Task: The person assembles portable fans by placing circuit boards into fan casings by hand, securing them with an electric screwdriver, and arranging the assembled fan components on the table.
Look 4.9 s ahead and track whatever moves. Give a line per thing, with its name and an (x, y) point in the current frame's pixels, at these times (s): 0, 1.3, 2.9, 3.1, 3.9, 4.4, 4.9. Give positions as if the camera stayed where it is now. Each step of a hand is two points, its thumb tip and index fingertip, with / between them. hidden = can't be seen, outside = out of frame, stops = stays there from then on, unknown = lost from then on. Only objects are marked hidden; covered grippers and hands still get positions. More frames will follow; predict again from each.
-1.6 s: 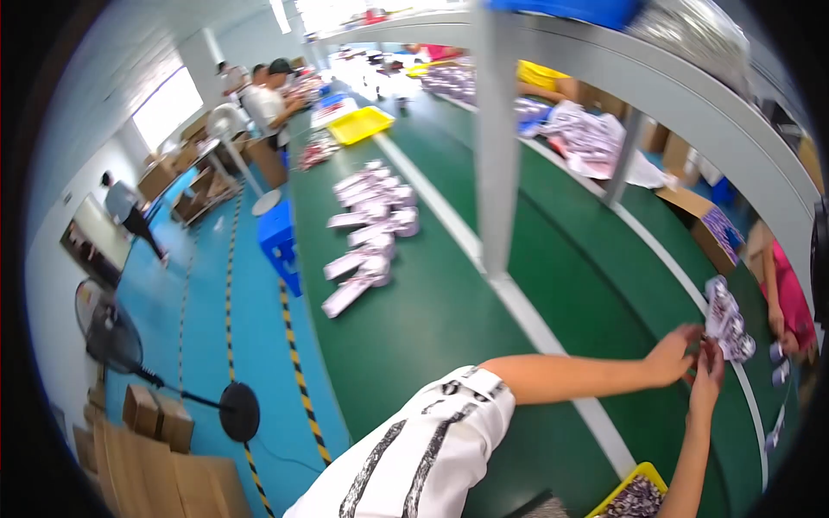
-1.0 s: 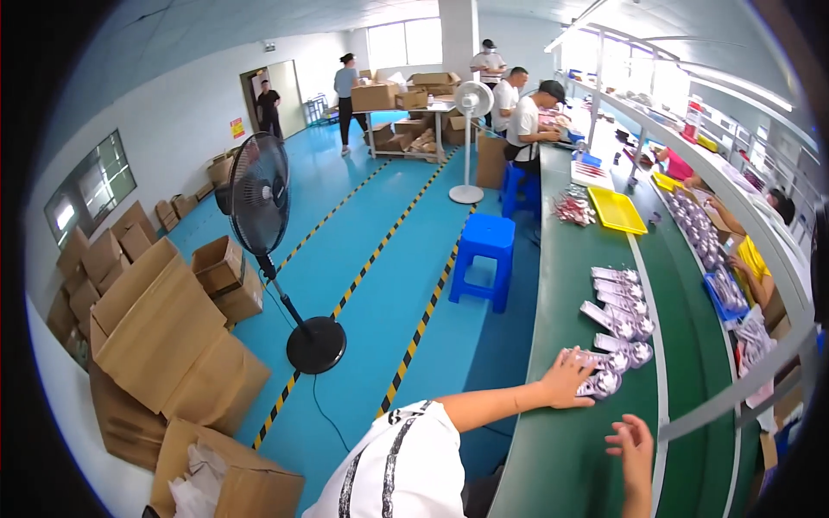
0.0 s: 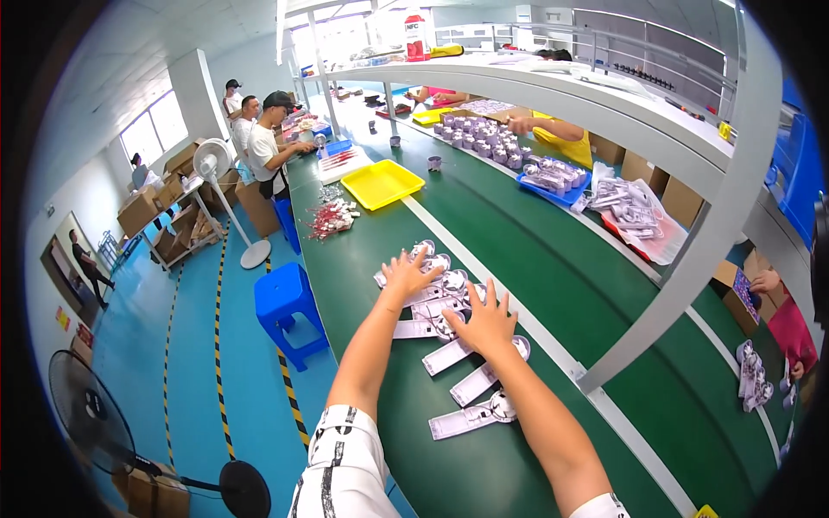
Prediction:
lilac fan casing with white blades: (475, 416) (475, 416) outside outside outside stops
lilac fan casing with white blades: (457, 348) hidden (553, 509) stops
lilac fan casing with white blades: (424, 328) (497, 486) (517, 501) stops
lilac fan casing with white blades: (443, 303) (530, 453) (541, 461) stops
lilac fan casing with white blades: (434, 289) (517, 430) (539, 447) stops
lilac fan casing with white blades: (422, 273) (490, 411) (504, 430) stops
lilac fan casing with white blades: (404, 263) (464, 391) (489, 414) stops
left hand: (442, 270)/(424, 249) (507, 440)/(490, 408) outside outside outside outside outside
right hand: (445, 314)/(473, 286) (605, 489)/(621, 460) unknown

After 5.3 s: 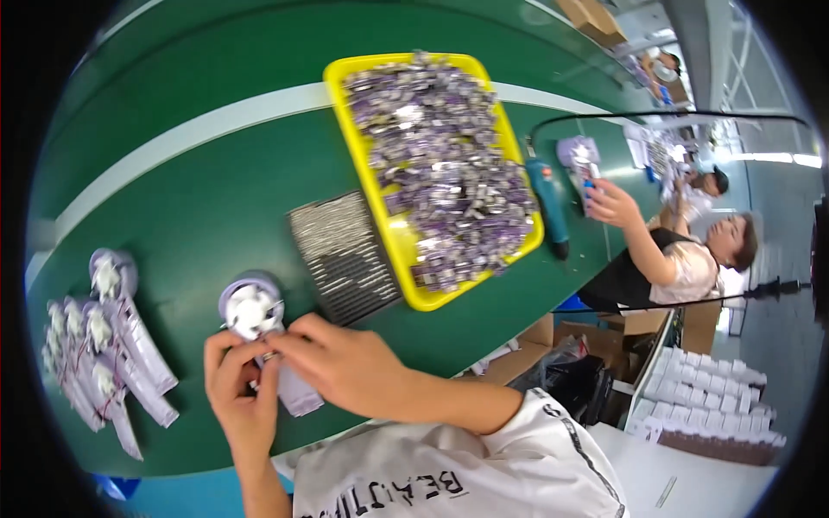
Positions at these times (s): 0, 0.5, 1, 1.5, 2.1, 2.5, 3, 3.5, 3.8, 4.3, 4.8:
lilac fan casing with white blades: (269, 339) (278, 337) (289, 323) (297, 314) (297, 316) (296, 316) (299, 315) (304, 313) (308, 314) stops
teal electric screwdriver: (547, 203) (547, 203) (580, 244) (340, 299) (308, 305) (308, 319) (309, 322) (263, 379) (263, 376) (235, 391) (218, 408)
small purple circuit board: (269, 354) (285, 346) (297, 333) (306, 324) (303, 327) (304, 326) (306, 325) stops
left hand: (274, 360)/(265, 348) (281, 358)/(274, 352) (299, 346)/(290, 338) (306, 344)/(298, 335) (306, 341)/(299, 332) (306, 340)/(299, 333) (306, 339)/(300, 331) (326, 341)/(306, 328) (321, 338)/(309, 330) stops
right hand: (301, 363)/(277, 336) (564, 238)/(577, 204) (659, 297)/(617, 226) (547, 369)/(451, 286) (534, 370)/(434, 275) (527, 385)/(433, 285) (531, 389)/(431, 285) (543, 402)/(430, 344) (523, 388)/(392, 328) (526, 396)/(372, 332) (497, 426)/(353, 344)

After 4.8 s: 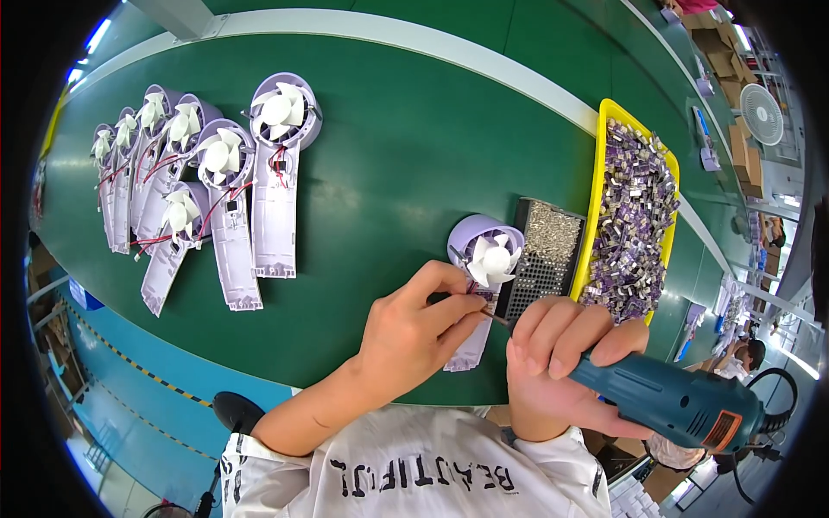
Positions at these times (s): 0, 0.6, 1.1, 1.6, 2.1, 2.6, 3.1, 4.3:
lilac fan casing with white blades: (479, 290) (481, 290) (488, 291) (466, 153) (499, 138) (525, 141) stops
lilac fan casing with white blades: (231, 211) (231, 211) (231, 211) (231, 211) (231, 211) (231, 211) (240, 209) (427, 320)
teal electric screwdriver: (648, 388) (610, 418) (615, 430) (717, 229) (656, 213) (661, 197) (677, 200) (457, 320)
small purple circuit board: (481, 300) (482, 300) (478, 228) (471, 156) (507, 140) (526, 139) stops
left hand: (472, 315)/(477, 302) (475, 315)/(478, 301) (476, 316)/(480, 304) (460, 165)/(462, 154) (497, 143)/(500, 135) (499, 186)/(515, 133) (291, 186)/(291, 157) (405, 316)/(409, 297)
right hand: (652, 444)/(606, 355) (605, 470)/(584, 374) (558, 404)/(566, 368) (714, 249)/(689, 236) (641, 246)/(652, 236) (638, 219)/(665, 213) (658, 221)/(670, 223) (440, 341)/(463, 316)

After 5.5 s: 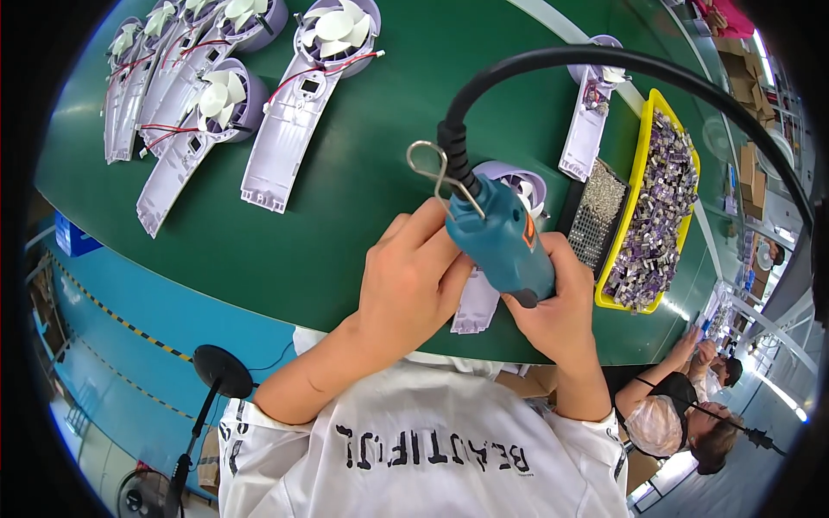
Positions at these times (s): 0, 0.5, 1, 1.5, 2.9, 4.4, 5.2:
lilac fan casing with white blades: (492, 249) (486, 250) (489, 248) (494, 247) (513, 250) (539, 241) (539, 241)
teal electric screwdriver: (503, 242) (538, 238) (528, 258) (509, 253) (707, 347) (697, 326) (670, 360)
small purple circuit board: hidden (490, 255) hidden hidden (519, 262) (545, 253) (543, 252)
left hand: (459, 258)/(473, 238) (466, 252)/(479, 235) (468, 254)/(480, 235) (463, 261)/(472, 238) (492, 272)/(500, 249) (517, 267)/(523, 246) (521, 270)/(533, 246)
right hand: (505, 282)/(518, 248) (499, 280)/(522, 248) (497, 281)/(521, 245) (507, 279)/(519, 248) (701, 389)/(702, 310) (692, 377)/(681, 286) (658, 382)/(651, 323)

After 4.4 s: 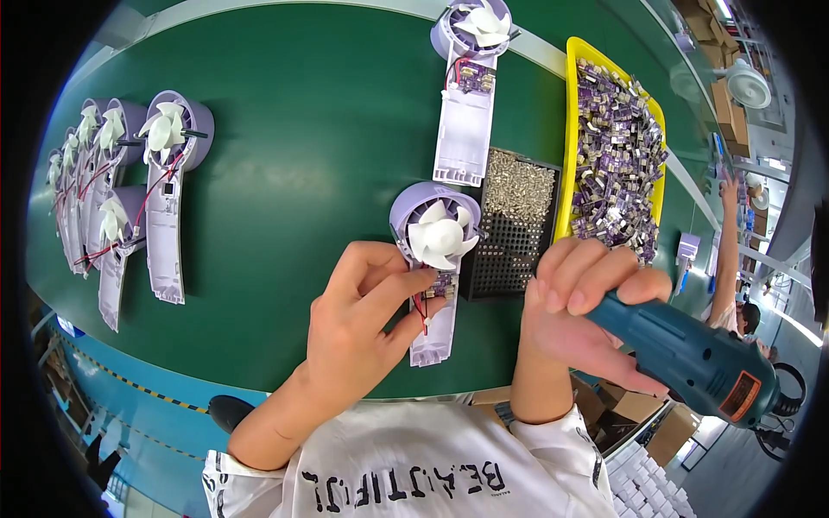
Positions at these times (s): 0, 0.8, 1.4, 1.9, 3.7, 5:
lilac fan casing with white blades: (435, 272) (443, 271) (423, 285) (356, 107) (421, 80) (421, 80)
lilac fan casing with white blades: (170, 192) (170, 192) (170, 192) (170, 192) (170, 192) (351, 301)
teal electric screwdriver: (667, 347) (588, 435) (626, 404) (703, 202) (487, 258) (434, 277)
small purple circuit board: (440, 287) (448, 285) (425, 295) (359, 108) (428, 73) (428, 73)
small purple circuit board: hidden hidden hidden hidden (412, 292) (388, 319)
left hand: (430, 300)/(423, 279) (437, 302)/(437, 275) (411, 308)/(413, 279) (360, 111)/(360, 88) (317, 321)/(256, 232) (332, 303)/(332, 290)
right hand: (666, 408)/(633, 300) (574, 460)/(557, 385) (622, 442)/(577, 377) (701, 228)/(668, 213) (423, 297)/(448, 267) (398, 328)/(423, 292)

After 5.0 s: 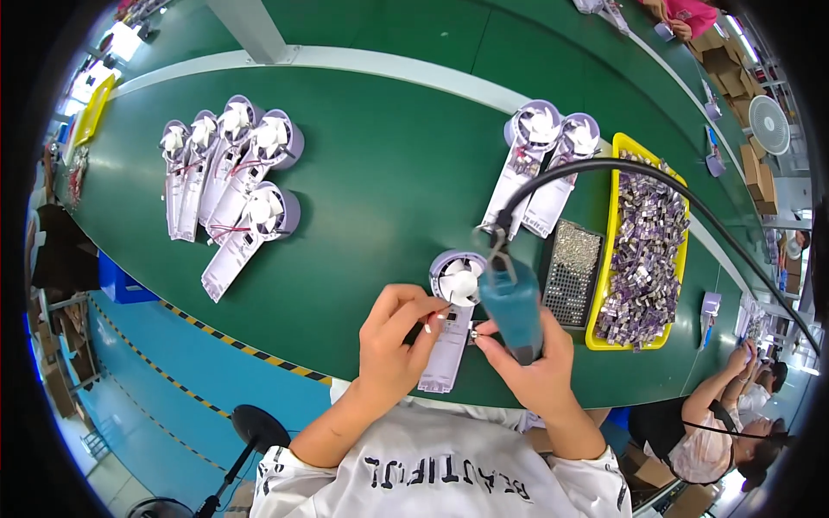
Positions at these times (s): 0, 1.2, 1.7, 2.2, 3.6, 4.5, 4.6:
lilac fan casing with white blades: (451, 319) (453, 318) (483, 316) (505, 310) (513, 310) stops
teal electric screwdriver: (513, 307) (449, 330) (694, 344) (674, 339) (675, 374) (609, 427) (628, 405)
small purple circuit board: (475, 335) hidden (485, 326) (510, 320) (514, 320) stops
left hand: (435, 318)/(440, 307) (441, 342)/(449, 318) (477, 337)/(476, 316) (502, 332)/(501, 313) (507, 331)/(507, 311) stops
right hand: (481, 343)/(504, 317) (475, 354)/(473, 318) (698, 395)/(675, 315) (678, 394)/(647, 308) (677, 420)/(654, 344) (575, 429)/(567, 377) (577, 386)/(575, 355)

